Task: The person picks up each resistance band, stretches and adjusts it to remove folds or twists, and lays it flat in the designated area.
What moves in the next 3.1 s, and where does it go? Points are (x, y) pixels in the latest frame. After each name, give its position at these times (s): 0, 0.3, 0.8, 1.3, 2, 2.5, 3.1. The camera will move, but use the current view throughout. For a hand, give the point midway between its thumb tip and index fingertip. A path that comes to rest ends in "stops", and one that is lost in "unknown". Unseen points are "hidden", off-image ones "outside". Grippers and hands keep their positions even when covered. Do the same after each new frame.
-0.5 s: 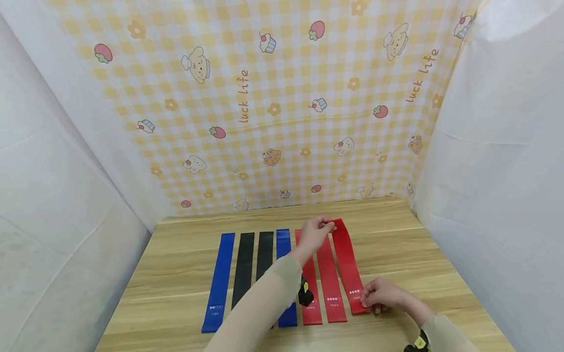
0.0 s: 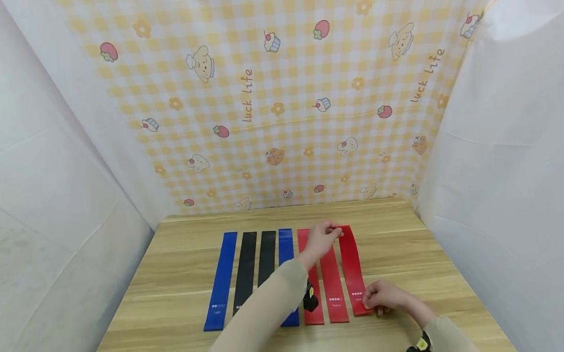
left hand: (340, 230) (341, 231) (342, 234) (342, 246) (341, 258) (341, 253) (337, 252)

